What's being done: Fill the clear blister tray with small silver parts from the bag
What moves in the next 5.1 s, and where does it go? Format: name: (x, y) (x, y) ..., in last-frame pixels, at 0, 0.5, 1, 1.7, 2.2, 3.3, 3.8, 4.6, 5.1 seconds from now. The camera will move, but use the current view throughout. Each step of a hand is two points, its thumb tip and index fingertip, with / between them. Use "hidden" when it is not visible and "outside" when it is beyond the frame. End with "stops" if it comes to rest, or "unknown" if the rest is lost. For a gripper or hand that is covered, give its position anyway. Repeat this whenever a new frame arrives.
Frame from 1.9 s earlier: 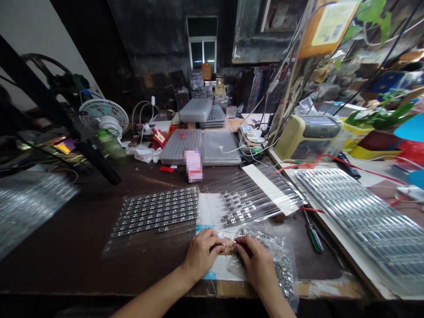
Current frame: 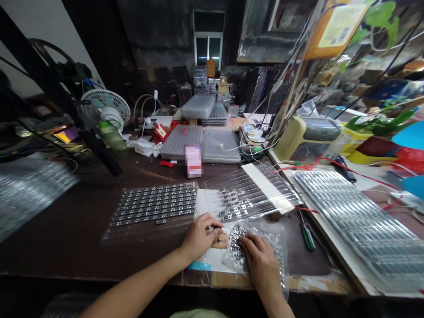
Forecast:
small silver clasp: (217, 229) (226, 240) (202, 217) hidden hidden hidden hidden hidden hidden
small silver clasp: hidden hidden hidden hidden (212, 223) hidden hidden (219, 237) (220, 238)
left hand: (220, 229)/(224, 229) (227, 243)/(230, 241) (203, 219)/(207, 217) (223, 211)/(223, 211) (209, 222)/(214, 221) unknown
right hand: (243, 242)/(240, 238) (244, 242)/(241, 239) (234, 241)/(233, 242) (226, 239)/(220, 233) (245, 243)/(239, 238) unknown

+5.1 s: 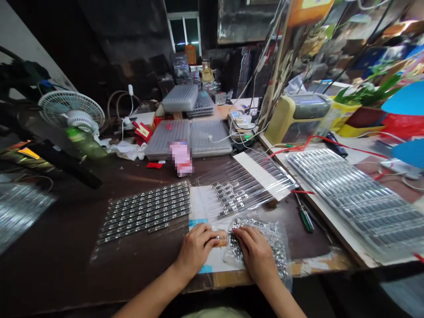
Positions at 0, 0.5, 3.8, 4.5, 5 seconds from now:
small silver clasp: (218, 238) (209, 230) (206, 210) hidden hidden
small silver clasp: hidden hidden hidden (215, 183) (198, 214)
left hand: (217, 237)/(221, 236) (208, 227)/(212, 226) (204, 211)/(209, 207) (215, 185)/(217, 185) (200, 207)/(203, 203)
right hand: (240, 236)/(233, 232) (219, 235)/(216, 235) unknown

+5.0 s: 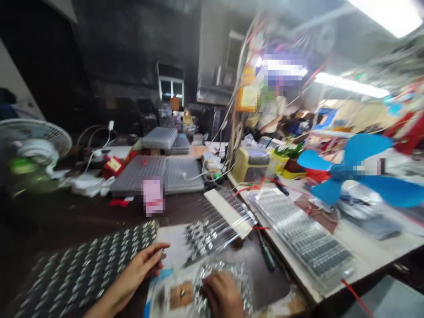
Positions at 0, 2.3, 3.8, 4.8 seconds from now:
small silver clasp: (163, 254) (174, 280) (166, 254) (132, 267)
left hand: (167, 244)/(170, 240) (174, 275)/(177, 275) (167, 250)/(169, 247) (133, 267)/(137, 267)
right hand: (210, 279)/(205, 280) (208, 275)/(205, 277) (203, 278)/(201, 277) (200, 283)/(197, 281)

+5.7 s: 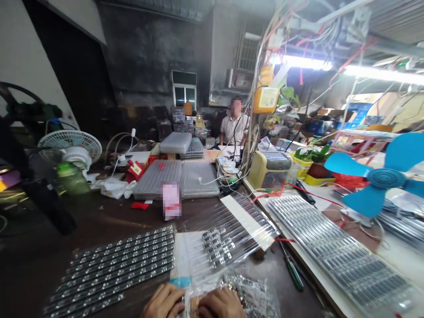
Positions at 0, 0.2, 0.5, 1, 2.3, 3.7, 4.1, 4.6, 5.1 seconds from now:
clear plastic bag of silver parts: (248, 299) (248, 299) (248, 299) (248, 299) (248, 299) (241, 304) (244, 305) (240, 308) (243, 311)
small silver clasp: hidden hidden (182, 297) (190, 291) (200, 304) (189, 292) stops

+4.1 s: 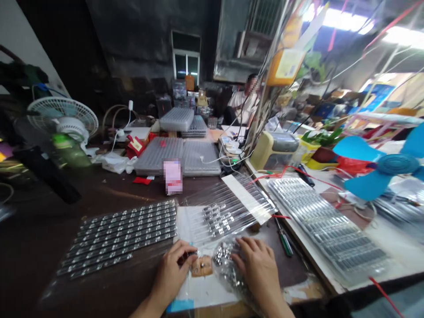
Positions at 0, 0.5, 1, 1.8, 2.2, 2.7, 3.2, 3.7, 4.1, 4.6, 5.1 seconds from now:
small silver clasp: (193, 254) (191, 253) (192, 253) (209, 264) (191, 243) (150, 244) hidden hidden hidden hidden hidden
small silver clasp: hidden hidden hidden hidden hidden hidden hidden (201, 209) (195, 209) (181, 245) (199, 261)
left hand: (195, 252)/(197, 252) (193, 252)/(196, 250) (194, 252)/(197, 250) (210, 265)/(213, 264) (192, 238)/(195, 238) (150, 244)/(151, 244) (192, 223)/(193, 223) (201, 209)/(202, 211) (194, 209)/(196, 210) (184, 245)/(187, 243) (196, 262)/(201, 259)
right hand: (236, 248)/(235, 243) (217, 259)/(213, 253) (225, 264)/(221, 263) (224, 264)/(220, 259) (202, 262)/(201, 264) (201, 263)/(198, 257) (223, 263)/(221, 262) (227, 264)/(224, 264) (223, 214)/(225, 199) (223, 245)/(215, 240) (225, 262)/(223, 261)

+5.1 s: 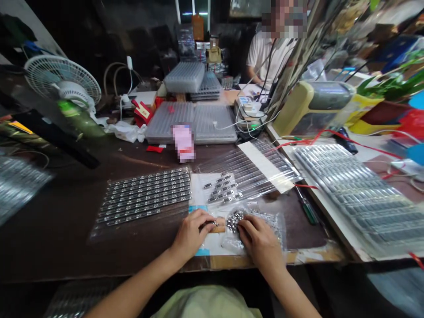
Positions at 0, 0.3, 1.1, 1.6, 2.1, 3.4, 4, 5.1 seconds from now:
small silver clasp: (215, 223) (218, 225) (207, 213) (225, 225) (225, 227) hidden hidden hidden
small silver clasp: hidden hidden hidden hidden hidden (208, 184) (210, 220) (208, 213)
left hand: (212, 223)/(217, 221) (216, 224)/(220, 223) (206, 213)/(210, 213) (226, 227)/(228, 224) (226, 228)/(228, 227) (210, 184)/(209, 185) (208, 220)/(213, 219) (206, 214)/(210, 213)
right hand: (241, 226)/(238, 224) (243, 227)/(238, 227) (223, 223)/(220, 217) (241, 227)/(240, 226) (244, 227)/(238, 221) (243, 229)/(232, 221) (242, 224)/(237, 219) (217, 223)/(213, 222)

